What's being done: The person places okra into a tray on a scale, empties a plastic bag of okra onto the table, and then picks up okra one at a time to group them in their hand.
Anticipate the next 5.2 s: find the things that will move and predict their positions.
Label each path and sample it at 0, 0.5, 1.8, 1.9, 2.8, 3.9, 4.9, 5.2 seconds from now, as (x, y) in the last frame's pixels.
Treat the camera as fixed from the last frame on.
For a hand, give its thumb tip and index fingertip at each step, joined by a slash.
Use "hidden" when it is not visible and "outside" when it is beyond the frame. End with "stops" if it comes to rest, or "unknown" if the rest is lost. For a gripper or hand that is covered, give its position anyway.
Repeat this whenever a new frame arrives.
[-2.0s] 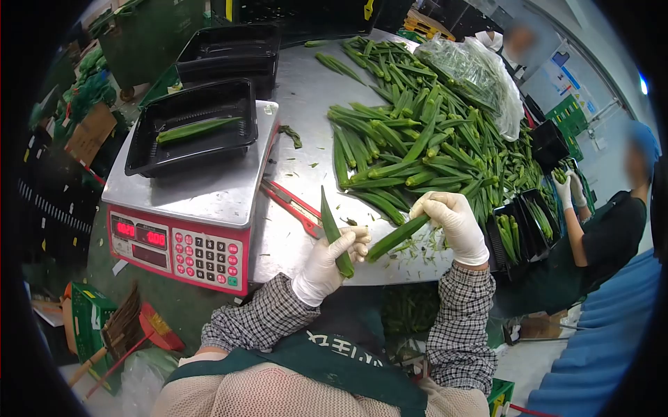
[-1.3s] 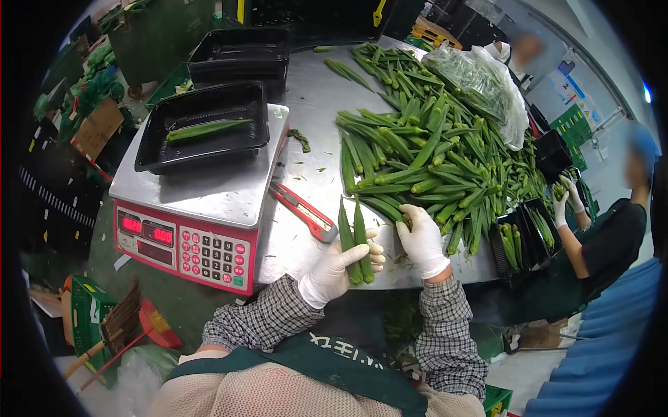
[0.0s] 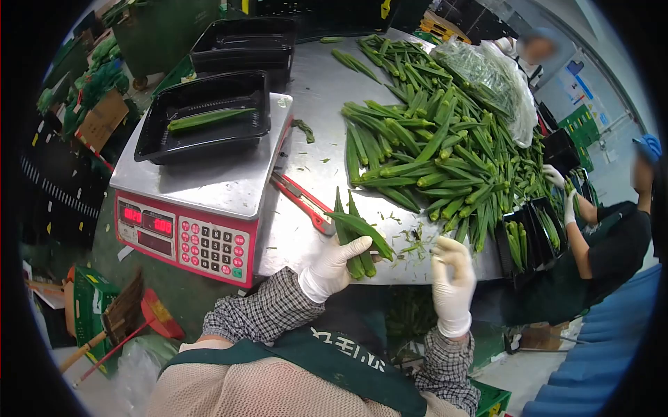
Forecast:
bunch of green okra: (357, 236) (355, 236) (357, 237) (357, 237) (366, 247) stops
right hand: (432, 262)/(435, 260) (424, 253)/(422, 250) (404, 209)/(406, 201) (408, 213)/(410, 204) (485, 261)/(484, 253) (436, 264)/(432, 277) (436, 264)/(430, 274) (494, 266)/(481, 276)

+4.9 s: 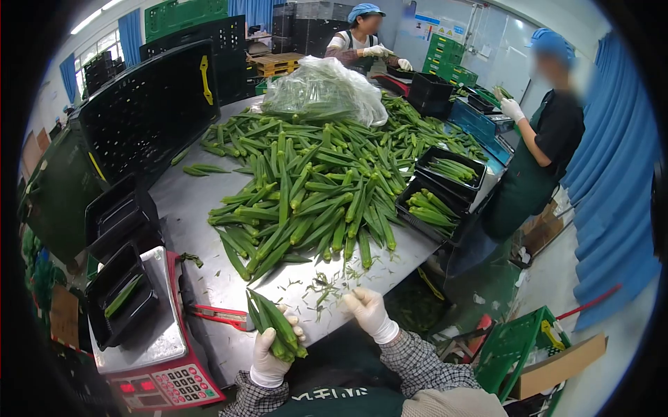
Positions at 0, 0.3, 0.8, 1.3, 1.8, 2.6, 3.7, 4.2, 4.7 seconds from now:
right hand: (344, 297)/(348, 307) (398, 260)/(393, 277) (432, 233)/(423, 243) (354, 286)/(352, 299) (354, 284)/(350, 298) (365, 251)/(364, 259) (421, 186)/(421, 188) (322, 217)/(318, 206) (339, 168)/(338, 154)

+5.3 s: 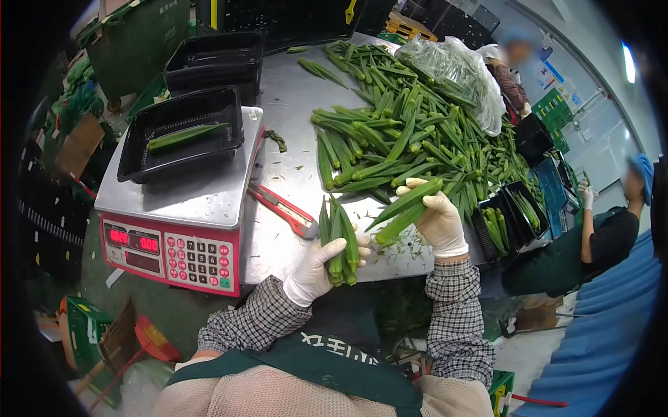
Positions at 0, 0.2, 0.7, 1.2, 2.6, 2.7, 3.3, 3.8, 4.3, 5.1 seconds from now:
left hand: (342, 240)/(356, 228) (339, 238)/(355, 228) (337, 243)/(354, 230) (334, 244)/(352, 226) (306, 222)/(339, 213) (315, 228)/(341, 217) (344, 249)/(349, 222) (349, 250)/(353, 228) (353, 257)/(356, 236) (345, 270)/(356, 241)
right hand: (428, 199)/(409, 182) (429, 201)/(413, 178) (396, 240)/(386, 211) (420, 207)/(402, 178) (348, 272)/(364, 235) (350, 269)/(361, 236) (359, 252)/(361, 234) (359, 243)/(356, 234) (358, 236)/(360, 237) (381, 230)/(381, 228)

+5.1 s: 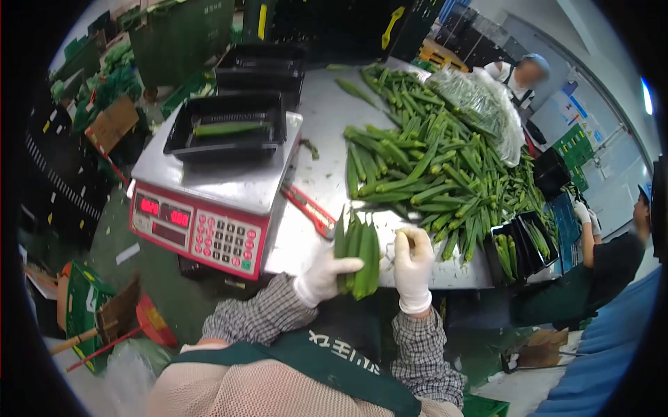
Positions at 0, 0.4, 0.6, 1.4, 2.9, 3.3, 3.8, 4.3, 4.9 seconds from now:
bunch of green okra: (357, 253) (234, 104) (241, 130) (229, 133) stops
bunch of green okra: hidden hidden hidden (409, 147) (367, 223) (349, 233) (350, 234) (342, 236) (341, 236)
small green okra pod: hidden hidden hidden hidden hidden (391, 196) (420, 306) hidden hidden
left hand: (361, 265)/(373, 243) (227, 132)/(239, 77) (223, 133)/(242, 83) (371, 292)/(380, 277) (375, 249)/(379, 248) (366, 239)/(371, 246) (367, 240)/(374, 244) (363, 237)/(373, 243) (363, 235)/(376, 233)
right hand: (397, 236)/(398, 234) (402, 242)/(401, 241) (392, 204)/(393, 199) (419, 180)/(415, 172) (401, 210)/(410, 193) (389, 215)/(399, 194) (463, 277)/(461, 266) (372, 195)/(363, 184) (394, 225)/(394, 204)

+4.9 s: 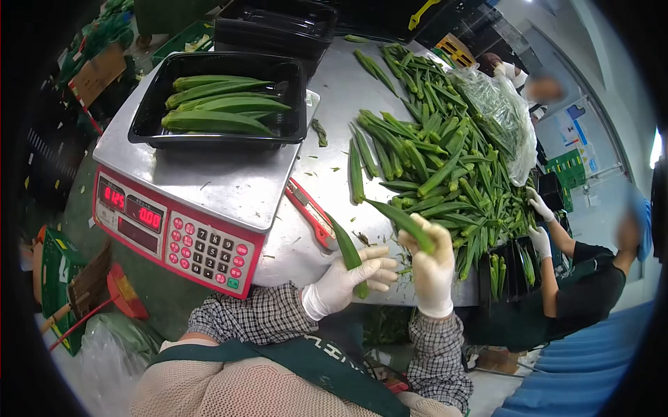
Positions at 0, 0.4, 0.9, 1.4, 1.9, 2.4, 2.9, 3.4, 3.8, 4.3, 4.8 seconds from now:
bunch of green okra: (349, 254) (349, 248) (347, 248) (355, 247) (356, 248) (361, 252) (363, 254) (370, 261) (370, 261) (373, 264) (372, 267)
green okra pod: hidden hidden hidden hidden hidden hidden hidden hidden hidden (485, 267) (437, 258)
left hand: (376, 260)/(387, 253) (375, 264)/(381, 256) (371, 255)/(376, 240) (375, 264)/(379, 245) (376, 266)/(379, 246) (377, 264)/(380, 245) (378, 266)/(382, 247) (383, 272)/(391, 258) (383, 277)/(388, 260) (384, 279)/(389, 260) (386, 284)/(392, 260)
right hand: (415, 257)/(417, 231) (369, 196)/(375, 178) (404, 234)/(394, 225) (382, 170)/(383, 162) (397, 270)/(399, 257) (442, 245)/(445, 240) (442, 240)/(442, 240) (427, 245)/(413, 247) (454, 255)/(459, 249) (482, 280)/(478, 272) (447, 283)/(432, 269)

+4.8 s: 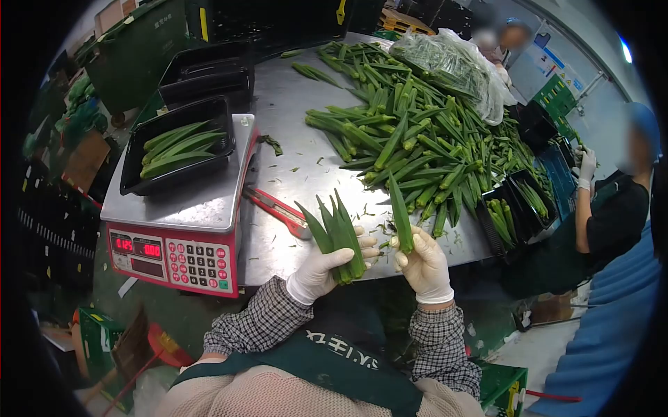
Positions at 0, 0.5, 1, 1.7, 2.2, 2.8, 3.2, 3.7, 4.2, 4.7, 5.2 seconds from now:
long green okra pod: (440, 218) (440, 218) (464, 237) (418, 200) (360, 190) (349, 215) (351, 224) (344, 235) (352, 237) stops
left hand: (350, 251)/(360, 230) (352, 252)/(360, 232) (353, 254)/(363, 233) (350, 254)/(361, 233) (348, 251)/(357, 231) (338, 242)/(353, 221) (337, 249)/(354, 232) (328, 258)/(352, 236) (337, 263)/(359, 240) (346, 242)/(357, 226) (352, 241)/(360, 227)
right hand: (421, 236)/(401, 226) (466, 255)/(468, 250) (477, 259)/(475, 252) (408, 237)/(406, 221) (362, 206)/(366, 193) (369, 243)/(379, 230) (370, 260)/(371, 249) (393, 255)/(397, 256) (402, 277)/(407, 268) (466, 284)/(467, 280) (415, 178)/(415, 166)

